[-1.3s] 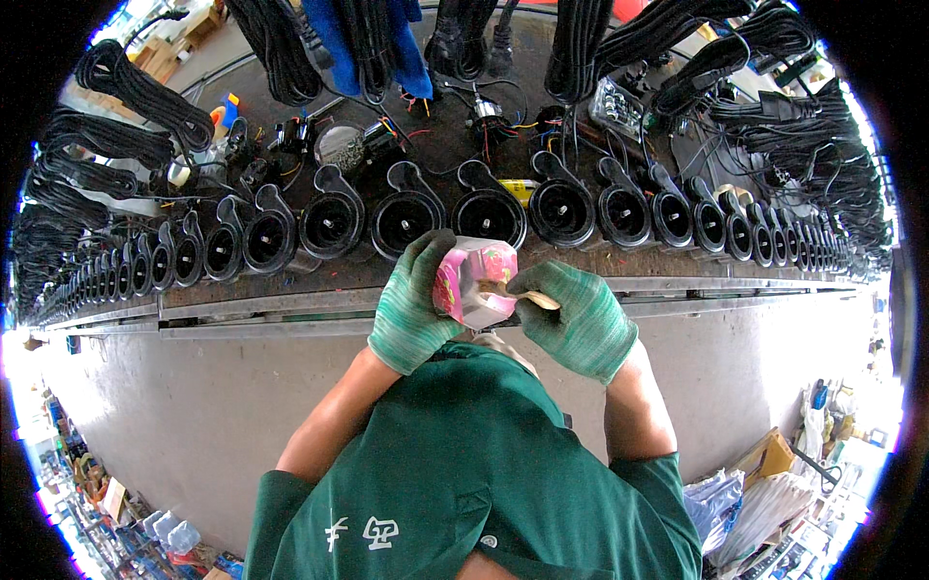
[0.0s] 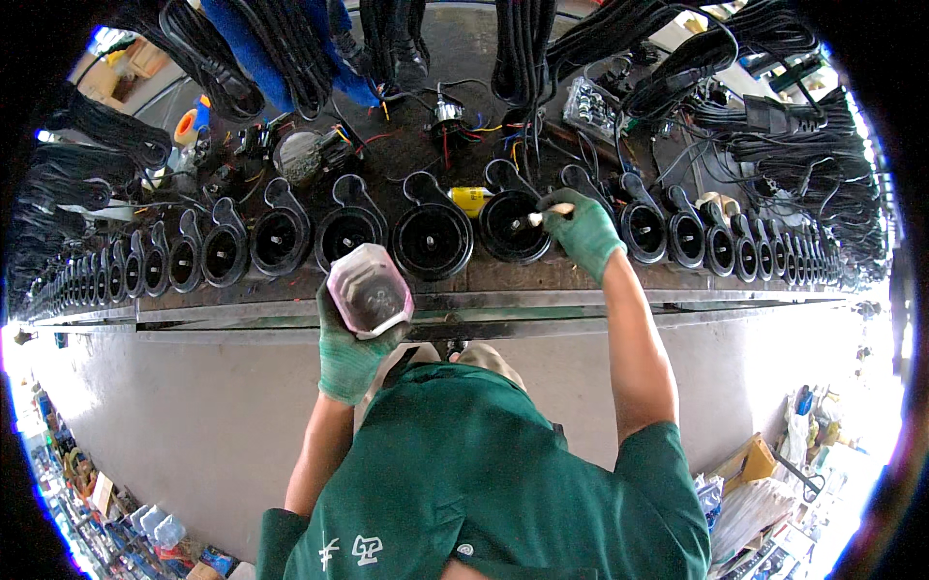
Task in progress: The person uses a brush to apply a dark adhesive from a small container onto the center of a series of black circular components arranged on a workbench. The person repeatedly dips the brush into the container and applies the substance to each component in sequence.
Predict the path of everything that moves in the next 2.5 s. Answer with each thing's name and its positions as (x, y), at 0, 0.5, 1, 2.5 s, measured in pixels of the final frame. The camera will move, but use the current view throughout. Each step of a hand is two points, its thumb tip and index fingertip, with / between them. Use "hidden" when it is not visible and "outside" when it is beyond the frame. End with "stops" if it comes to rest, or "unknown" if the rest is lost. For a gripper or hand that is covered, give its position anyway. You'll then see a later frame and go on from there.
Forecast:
small pink adhesive container: (369, 291) (347, 305) (373, 311) (495, 321)
small wooden-handled brush: (549, 213) (542, 226) (635, 240) (679, 237)
left hand: (409, 323)/(350, 269) (382, 341)/(329, 284) (413, 343)/(360, 290) (527, 349)/(489, 293)
right hand: (542, 217)/(543, 210) (530, 234)/(529, 225) (647, 245)/(645, 236) (690, 235)/(686, 226)

